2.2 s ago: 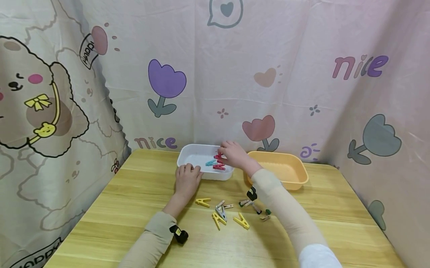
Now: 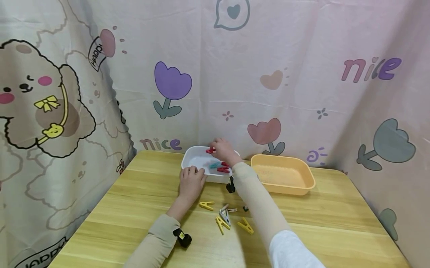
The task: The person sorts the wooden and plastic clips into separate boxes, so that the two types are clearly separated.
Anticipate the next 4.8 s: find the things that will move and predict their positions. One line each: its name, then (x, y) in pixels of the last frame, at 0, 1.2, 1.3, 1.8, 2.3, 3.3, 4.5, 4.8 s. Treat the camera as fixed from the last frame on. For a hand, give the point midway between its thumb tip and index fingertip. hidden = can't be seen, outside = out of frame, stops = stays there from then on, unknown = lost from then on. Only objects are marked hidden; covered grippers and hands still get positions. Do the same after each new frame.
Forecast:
red plastic clip: (210, 151) (211, 162) stops
right hand: (205, 152) (209, 152) (210, 153) (215, 160) (220, 168) (233, 192) (241, 221) (241, 227)

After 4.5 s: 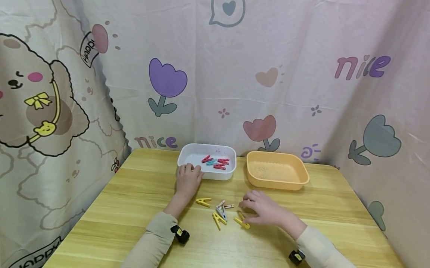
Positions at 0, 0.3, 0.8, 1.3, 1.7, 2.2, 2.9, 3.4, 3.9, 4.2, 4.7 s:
yellow plastic clip: (243, 221) (243, 221) (243, 221) (242, 221) (240, 219) (240, 210) (239, 198) (236, 185) (232, 174) (229, 169) (223, 161)
right hand: (237, 217) (238, 222) (239, 224) (239, 224) (237, 221) (236, 213) (236, 200) (233, 188) (229, 176) (226, 171) (220, 162)

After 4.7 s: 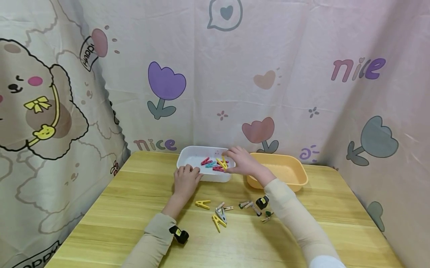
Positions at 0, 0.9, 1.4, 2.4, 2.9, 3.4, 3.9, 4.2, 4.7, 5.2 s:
yellow plastic clip: (222, 163) (209, 151) (203, 150) (198, 163) stops
right hand: (219, 164) (206, 153) (199, 151) (192, 149) (196, 149) (202, 151) (208, 155) (212, 161) (217, 171) (221, 184)

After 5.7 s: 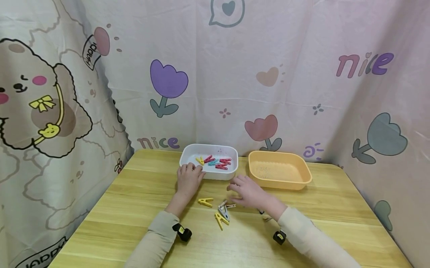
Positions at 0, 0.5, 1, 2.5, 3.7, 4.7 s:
gray plastic clip: (224, 212) (224, 212) (224, 212) (224, 211) (224, 207) (226, 186)
right hand: (224, 197) (224, 213) (223, 216) (222, 215) (223, 209) (224, 187)

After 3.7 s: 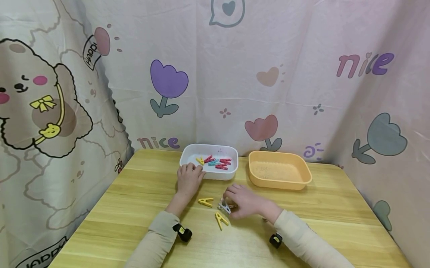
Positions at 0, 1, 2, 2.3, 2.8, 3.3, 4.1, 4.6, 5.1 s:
gray plastic clip: (224, 207) (226, 186) (221, 167) (218, 161) (213, 156) (210, 155) (208, 168) stops
right hand: (223, 209) (224, 187) (218, 167) (215, 162) (210, 157) (208, 156) (207, 156) (211, 158) (214, 161)

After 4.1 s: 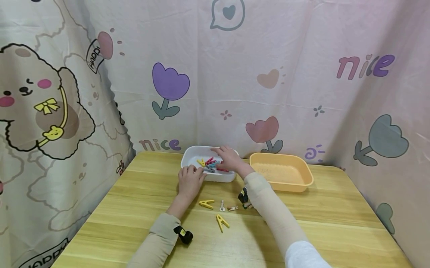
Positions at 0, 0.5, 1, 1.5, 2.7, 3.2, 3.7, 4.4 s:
right hand: (208, 158) (212, 160) (215, 163) (220, 171) (230, 191) (224, 210) (222, 224) (224, 225)

